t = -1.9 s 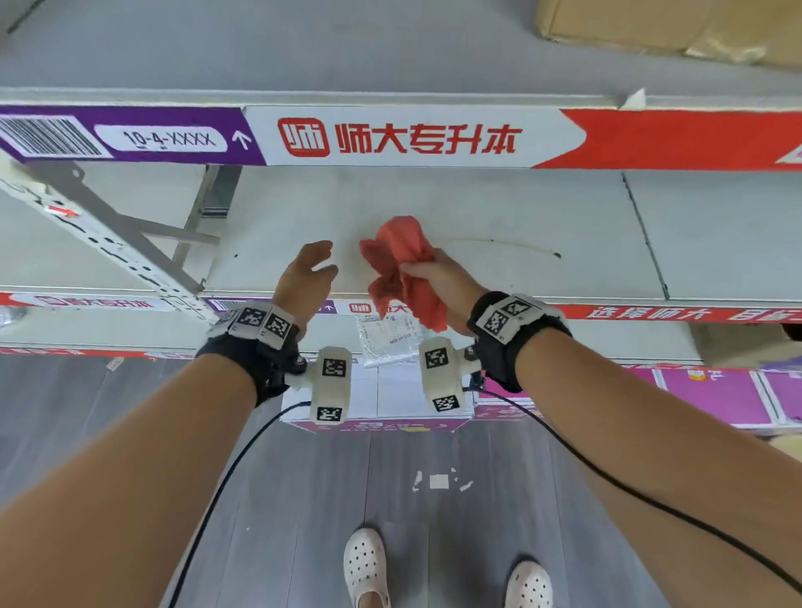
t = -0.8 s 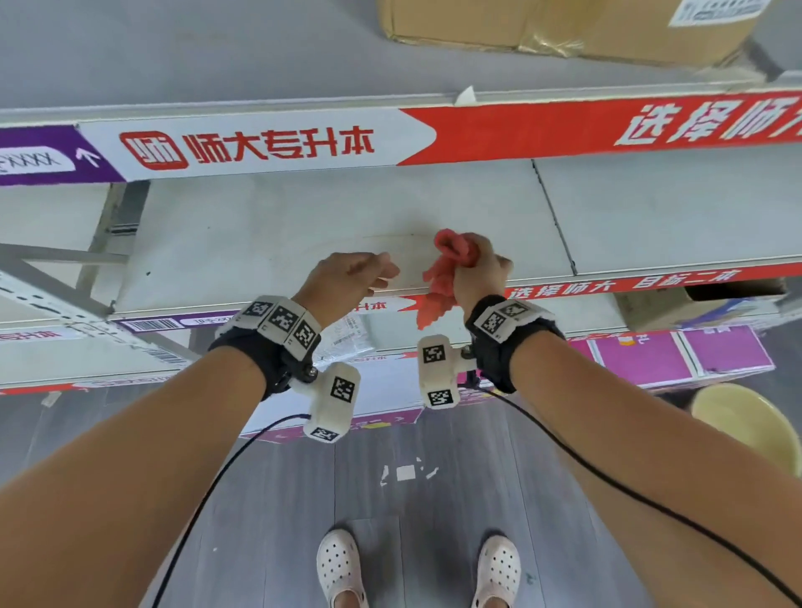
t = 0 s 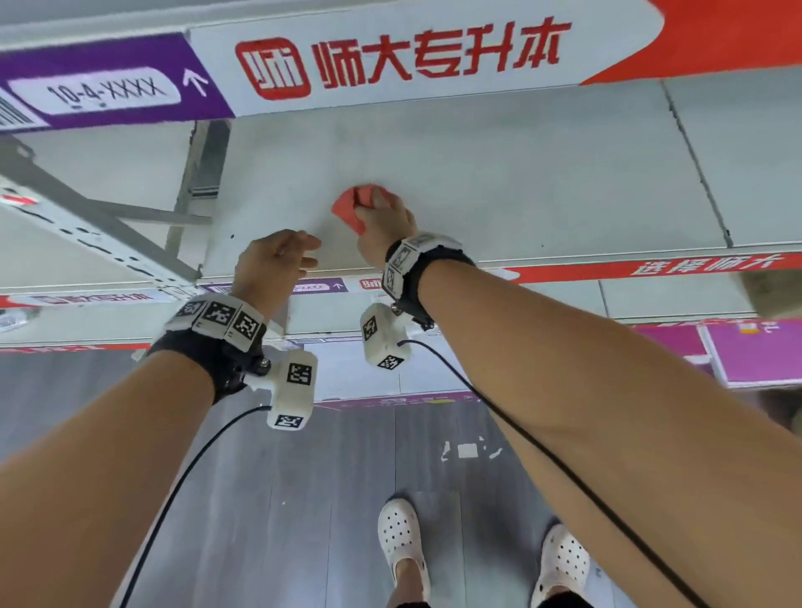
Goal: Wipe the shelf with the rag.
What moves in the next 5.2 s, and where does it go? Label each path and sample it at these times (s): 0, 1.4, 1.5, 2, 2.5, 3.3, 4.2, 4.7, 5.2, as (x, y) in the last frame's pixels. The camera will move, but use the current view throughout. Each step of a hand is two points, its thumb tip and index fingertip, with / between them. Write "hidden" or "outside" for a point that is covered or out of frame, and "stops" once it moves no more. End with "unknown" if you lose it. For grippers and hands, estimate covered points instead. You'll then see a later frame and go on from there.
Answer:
red rag: (356, 204) (511, 113) (488, 114) (381, 123) (281, 132) (289, 228) (215, 267) (407, 228) (234, 263)
left hand: (301, 233)/(323, 244) (323, 223)/(344, 208) (313, 218)/(335, 202) (251, 225)/(280, 211) (205, 245)/(233, 224) (225, 285)/(243, 262) (196, 337)/(226, 320) (245, 327)/(273, 313) (202, 339)/(230, 322)
right hand: (370, 238)/(350, 220) (506, 138)/(516, 126) unknown

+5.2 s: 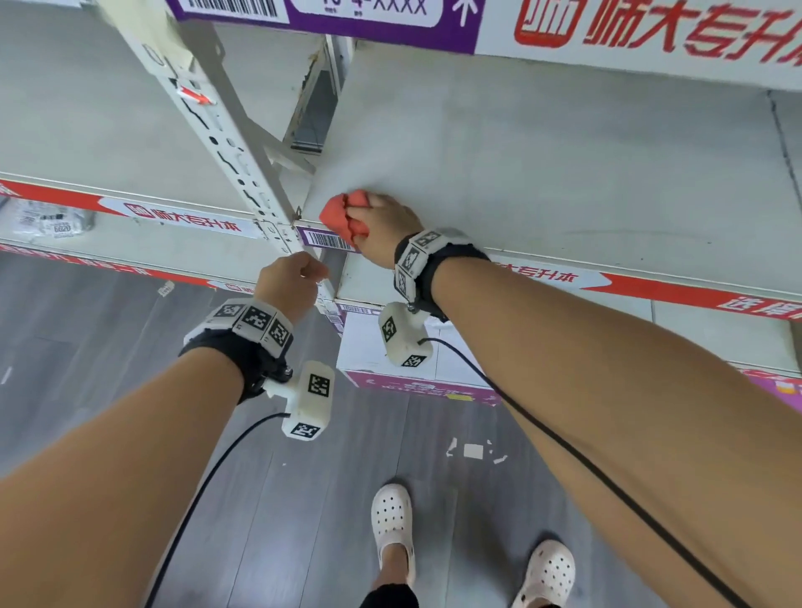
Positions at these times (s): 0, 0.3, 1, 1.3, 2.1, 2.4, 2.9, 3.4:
red rag: (343, 213) (469, 227) (632, 254) (642, 259) (635, 253) (740, 231) (494, 223) (730, 238)
left hand: (298, 280)/(323, 270) (395, 259)/(423, 256) (578, 232)/(589, 247) (586, 278)/(599, 277) (574, 229)/(604, 215) (525, 238)/(551, 231) (449, 234)/(479, 223) (474, 249)/(507, 241)
right hand: (362, 230)/(345, 226) (494, 247)/(469, 219) (687, 210)/(613, 225) (662, 248)/(661, 213) (646, 260)/(635, 229) (732, 255)/(738, 224) (509, 253)/(477, 223) (726, 261)/(724, 237)

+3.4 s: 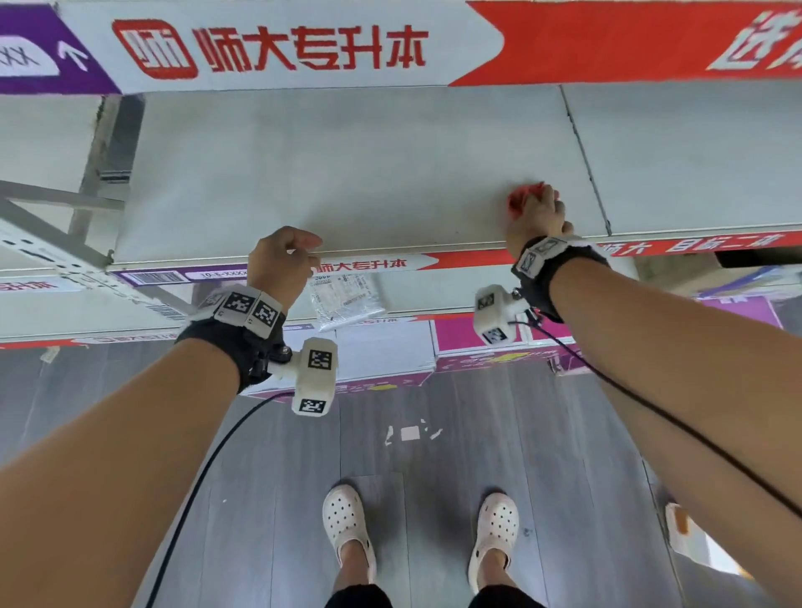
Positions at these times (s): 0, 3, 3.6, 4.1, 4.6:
red rag: (524, 199) (191, 139) (361, 152) (203, 234) (525, 211)
left hand: (289, 258)/(320, 243) (149, 239)/(189, 217) (182, 256)/(202, 222) (163, 266)/(177, 222) (348, 245)/(372, 206)
right hand: (523, 221)/(523, 199) (201, 153)/(189, 136) (362, 173)/(364, 149) (225, 248)/(195, 223) (544, 236)/(541, 203)

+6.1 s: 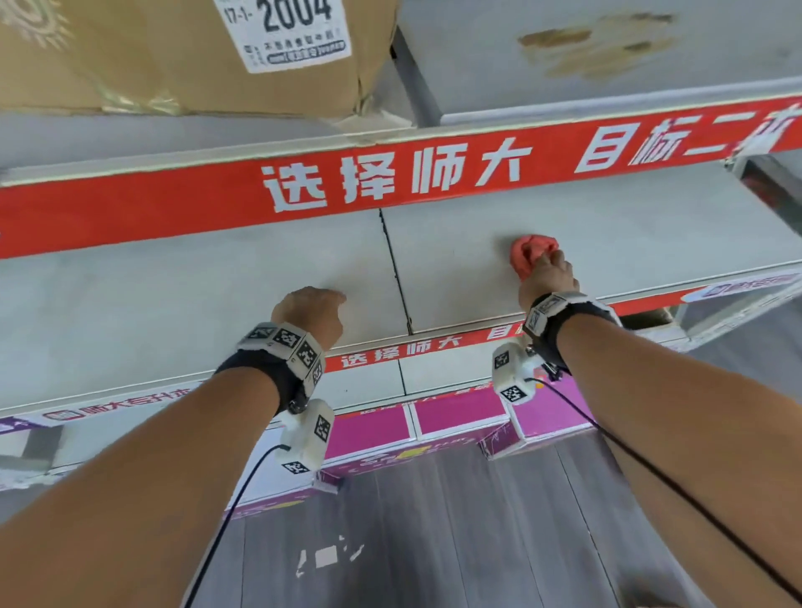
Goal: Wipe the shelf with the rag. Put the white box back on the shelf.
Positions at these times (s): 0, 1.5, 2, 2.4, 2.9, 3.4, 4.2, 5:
red rag: (533, 253) (460, 286) (459, 364) (633, 494) outside outside (669, 588) outside
left hand: (322, 313)/(342, 287) (322, 328)/(343, 304) (350, 361)/(373, 338) (623, 458)/(591, 404) outside outside (670, 582)/(675, 575) outside/(674, 606)
right hand: (536, 283)/(545, 252) (483, 322)/(468, 282) (480, 390)/(468, 367) (666, 545)/(627, 482) outside outside outside outside

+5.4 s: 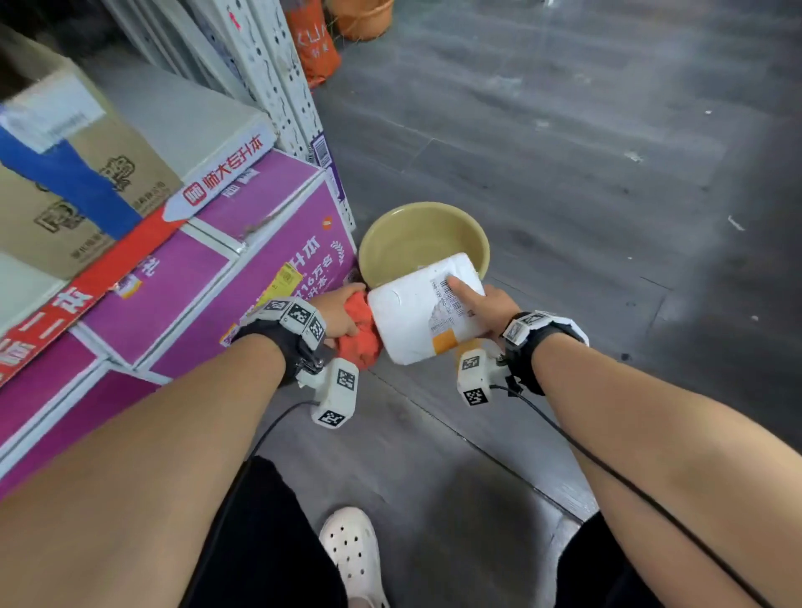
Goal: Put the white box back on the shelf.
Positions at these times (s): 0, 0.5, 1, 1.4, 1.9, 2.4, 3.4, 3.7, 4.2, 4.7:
red rag: (360, 332) outside hidden hidden hidden hidden hidden hidden hidden hidden
white foam box with orange tape: (426, 308) outside hidden hidden hidden hidden hidden hidden hidden hidden
left hand: (355, 336)/(365, 284) outside unknown
right hand: (441, 278)/(447, 296) outside/(217, 56) unknown

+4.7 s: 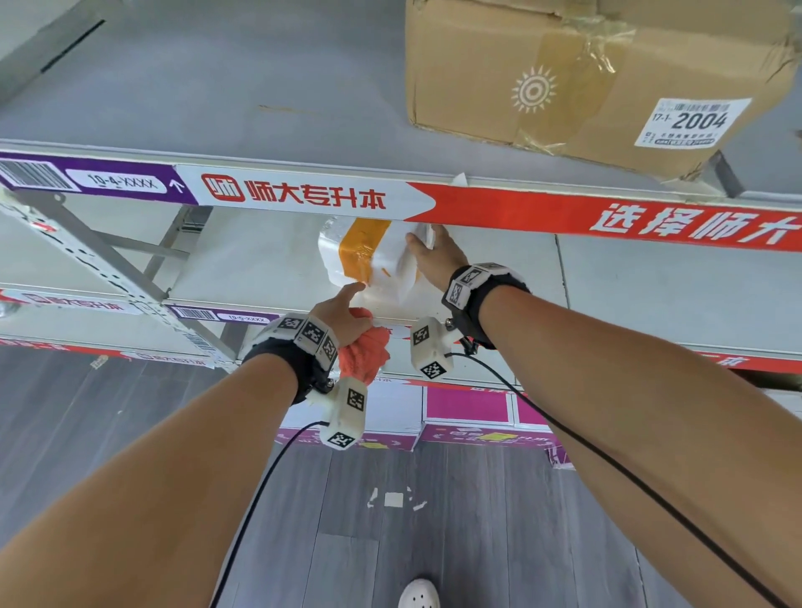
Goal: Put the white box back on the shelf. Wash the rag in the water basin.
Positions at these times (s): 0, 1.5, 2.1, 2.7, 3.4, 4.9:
red rag: (365, 351) outside outside (764, 543) (749, 546) (751, 547)
left hand: (370, 318)/(364, 287) outside outside (747, 522)/(755, 512) (735, 536)/(748, 521) (736, 529)/(748, 526)
right hand: (410, 234)/(433, 222) outside outside (792, 557)/(784, 548) (769, 554)/(759, 551) (776, 549)/(761, 551)

